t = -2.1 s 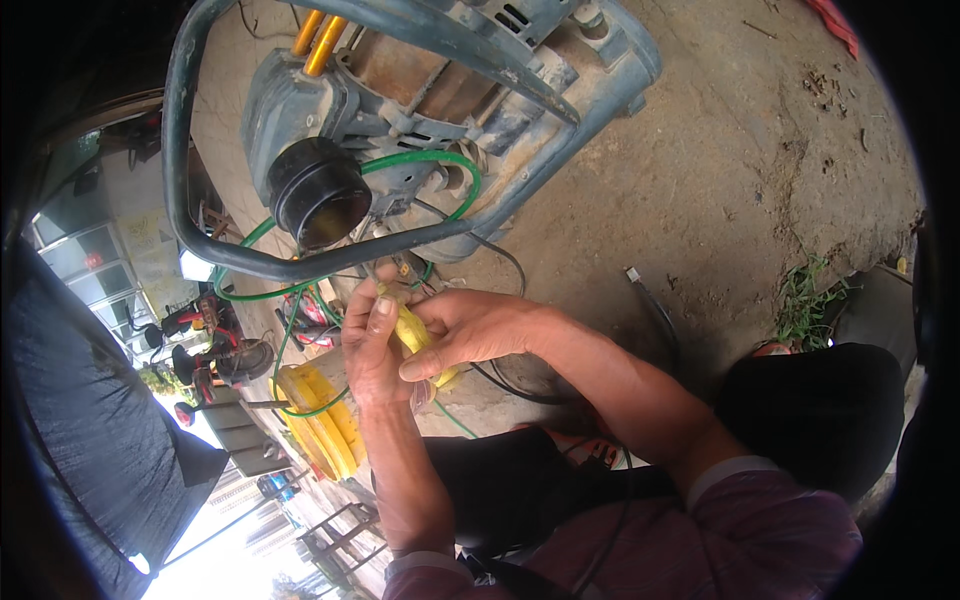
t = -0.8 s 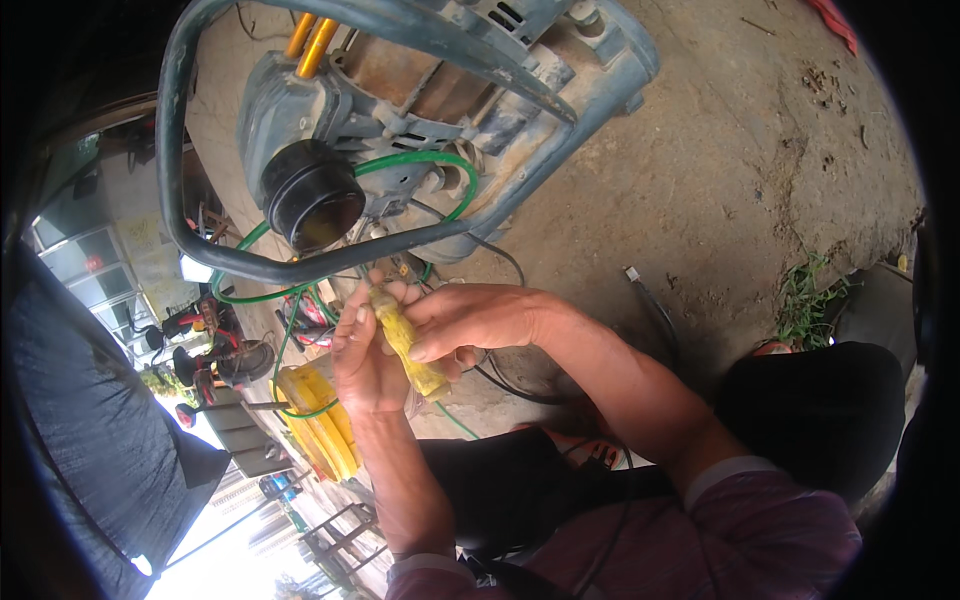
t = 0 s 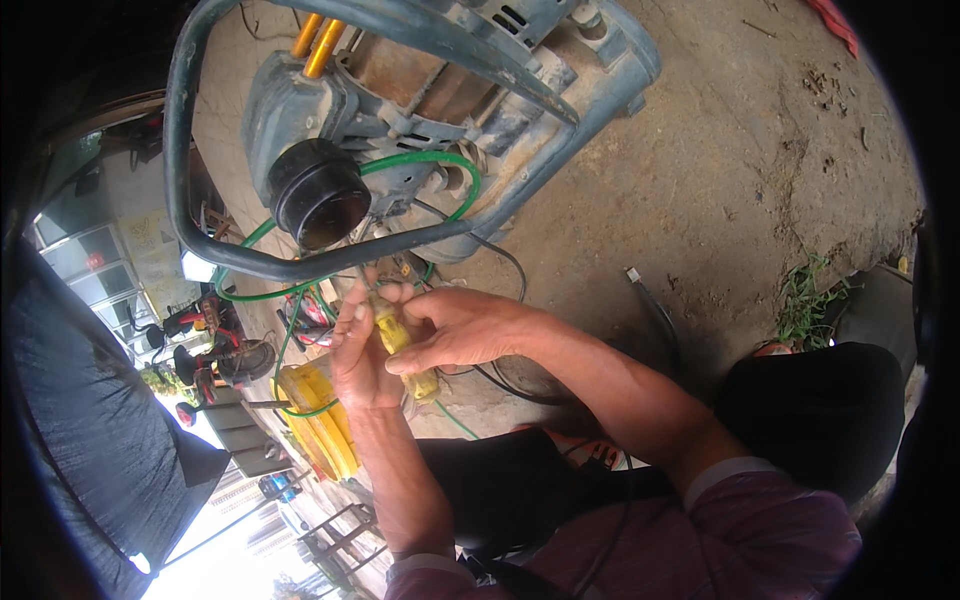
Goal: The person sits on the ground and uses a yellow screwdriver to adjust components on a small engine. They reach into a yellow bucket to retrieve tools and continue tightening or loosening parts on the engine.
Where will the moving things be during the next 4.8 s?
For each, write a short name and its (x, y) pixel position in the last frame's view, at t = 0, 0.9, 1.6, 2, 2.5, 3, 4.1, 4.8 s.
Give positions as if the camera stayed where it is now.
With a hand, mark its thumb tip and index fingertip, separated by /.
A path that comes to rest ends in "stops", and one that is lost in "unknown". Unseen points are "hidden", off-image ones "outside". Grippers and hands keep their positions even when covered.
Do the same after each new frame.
yellow-handled screwdriver: (389, 324) (411, 329) (493, 349) (546, 365) stops
left hand: (359, 307)/(370, 272) (394, 310)/(395, 286) (483, 336)/(481, 329) (342, 253)/(322, 237) (350, 222)/(338, 191) (370, 247)/(362, 235) (366, 246)/(359, 235) (356, 237)/(354, 224)
right hand: (394, 375)/(431, 356) (434, 351)/(449, 342) (462, 303)/(468, 295) (435, 294)/(441, 289) (418, 325)/(425, 318) (394, 264)/(392, 272) (381, 218)/(380, 230) (392, 217)/(396, 236)

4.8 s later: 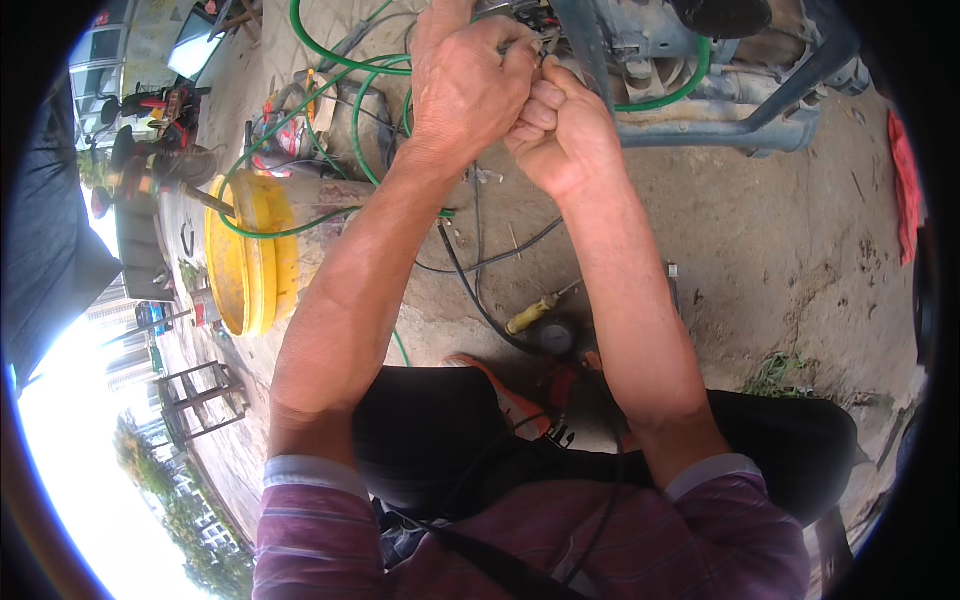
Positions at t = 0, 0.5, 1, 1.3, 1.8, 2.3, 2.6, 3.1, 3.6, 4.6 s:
left hand: (522, 44)/(520, 33) (541, 46)/(523, 36) (526, 55)/(518, 47) (520, 69)/(517, 53) (512, 75)/(516, 55) (500, 62)/(508, 41) (511, 65)/(515, 50) (525, 47)/(507, 49) (509, 47)/(502, 25) (480, 25)/(494, 0)
right hand: (548, 62)/(551, 79) (547, 69)/(555, 85) (557, 57)/(546, 62) (552, 54)/(540, 56) (542, 56)/(535, 59) (504, 80)/(498, 99) (476, 129)/(485, 155) (529, 126)/(526, 121) (552, 55)/(547, 68) (498, 71)/(542, 45)

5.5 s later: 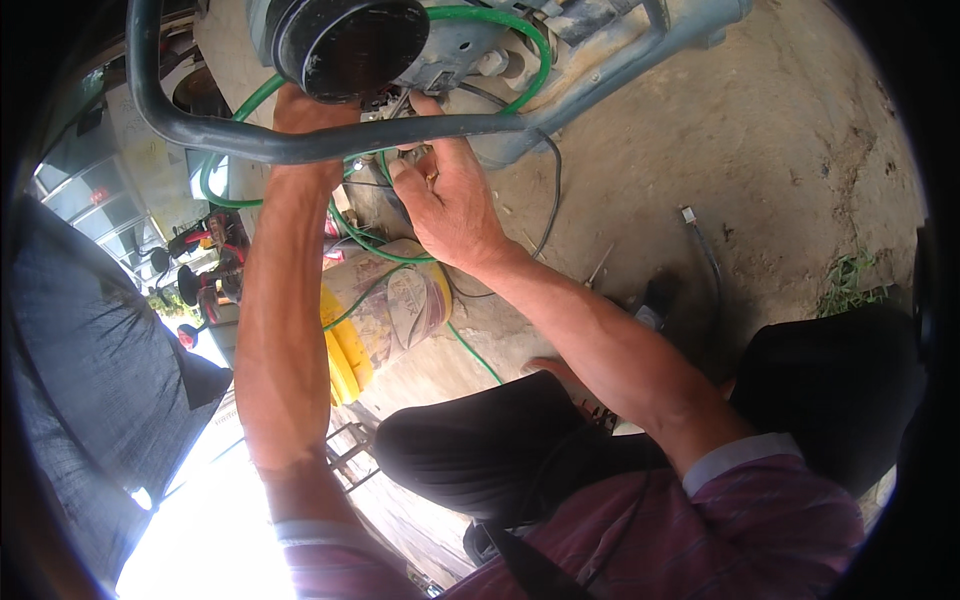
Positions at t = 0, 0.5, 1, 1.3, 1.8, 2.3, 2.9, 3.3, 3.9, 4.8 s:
left hand: (367, 85)/(360, 61) (379, 64)/(379, 55) (385, 68)/(386, 51) (380, 63)/(376, 44) (356, 70)/(347, 37) (367, 82)/(362, 53) (368, 76)/(355, 47) (347, 64)/(338, 33) (353, 67)/(346, 36) (350, 81)/(344, 50)
right hand: (398, 167)/(420, 103) (447, 154)/(440, 158) (493, 112)/(497, 93) (455, 113)/(474, 94) (428, 101)/(440, 135) (425, 105)/(436, 137) (431, 103)/(435, 129) (435, 99)/(429, 116) (427, 105)/(428, 120) (423, 108)/(430, 129)

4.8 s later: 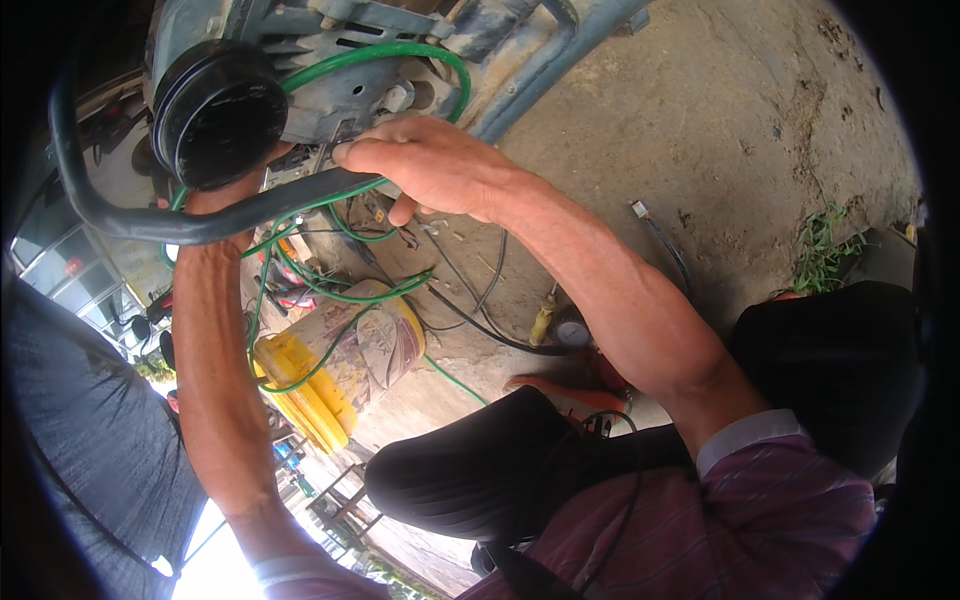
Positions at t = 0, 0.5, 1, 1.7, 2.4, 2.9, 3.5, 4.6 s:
left hand: (277, 139)/(267, 109) (277, 142)/(267, 112) (277, 151)/(254, 112) (286, 152)/(271, 117) (263, 160)/(251, 125) (272, 155)/(263, 129) (258, 195)/(253, 162) (273, 165)/(285, 129)
right hand: (341, 159)/(357, 175) (341, 156)/(360, 176) (345, 159)/(365, 188) (347, 159)/(369, 189) (341, 161)/(373, 187) (343, 160)/(380, 193) (339, 162)/(357, 178) (365, 157)/(373, 140)

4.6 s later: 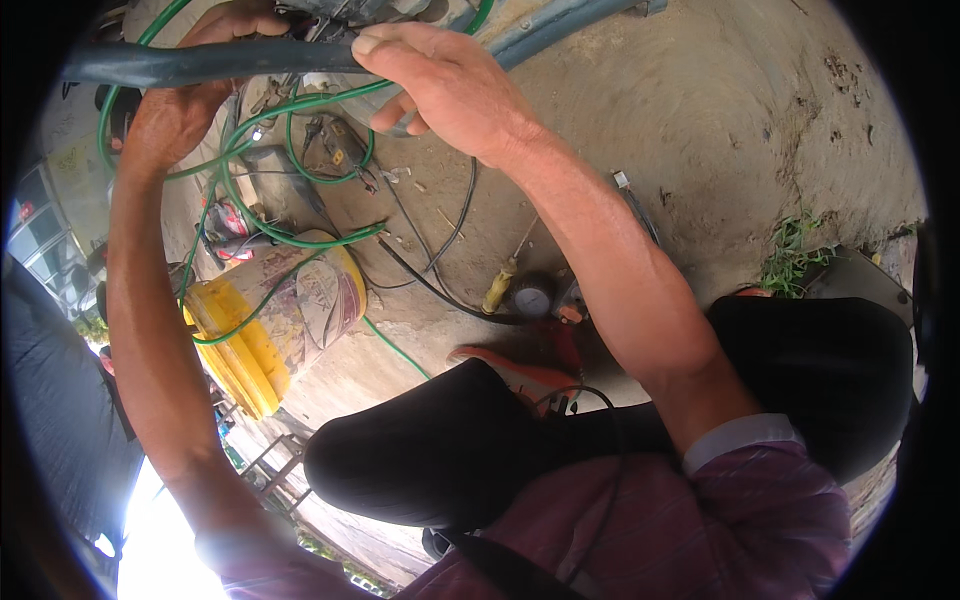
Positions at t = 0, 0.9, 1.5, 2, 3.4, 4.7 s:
yellow-handled screwdriver: (509, 270) (498, 269) (464, 269) (418, 279) stops
left hand: (246, 63)/(272, 24) (262, 56)/(286, 7) (271, 48)/(292, 10) (270, 64)/(285, 34) (261, 69)/(290, 23) (258, 67)/outside
right hand: (361, 51)/(365, 49) (500, 299)/(491, 295) (502, 296)/(500, 294) (504, 315)/(506, 313) (509, 310)/(511, 310) (407, 283)/(408, 276)

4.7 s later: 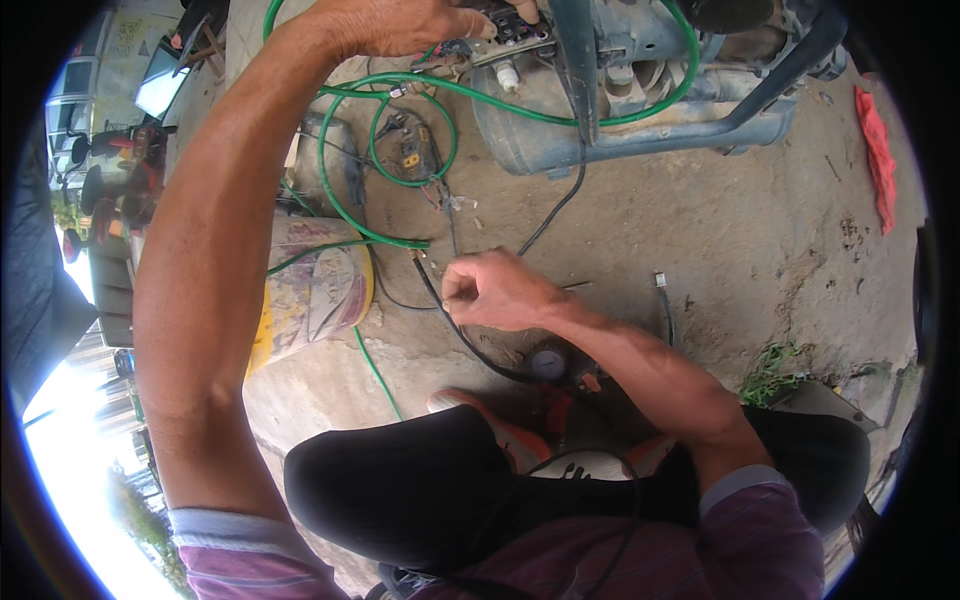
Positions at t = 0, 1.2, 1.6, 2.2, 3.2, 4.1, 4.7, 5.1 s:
small metal screw: (444, 306) (506, 28) (507, 29) (503, 30) stops
left hand: (485, 30)/(552, 3) (488, 31)/(527, 8) (483, 30)/(510, 7) (486, 32)/(519, 13) (489, 28)/(518, 14) (483, 32)/(514, 13) stops
right hand: (458, 304)/(459, 298) (505, 32)/(512, 27) (503, 32)/(510, 28) (498, 32)/(499, 33) (496, 32)/(493, 36) (503, 30)/(503, 39) (511, 21)/(510, 43) (503, 23)/(496, 43)

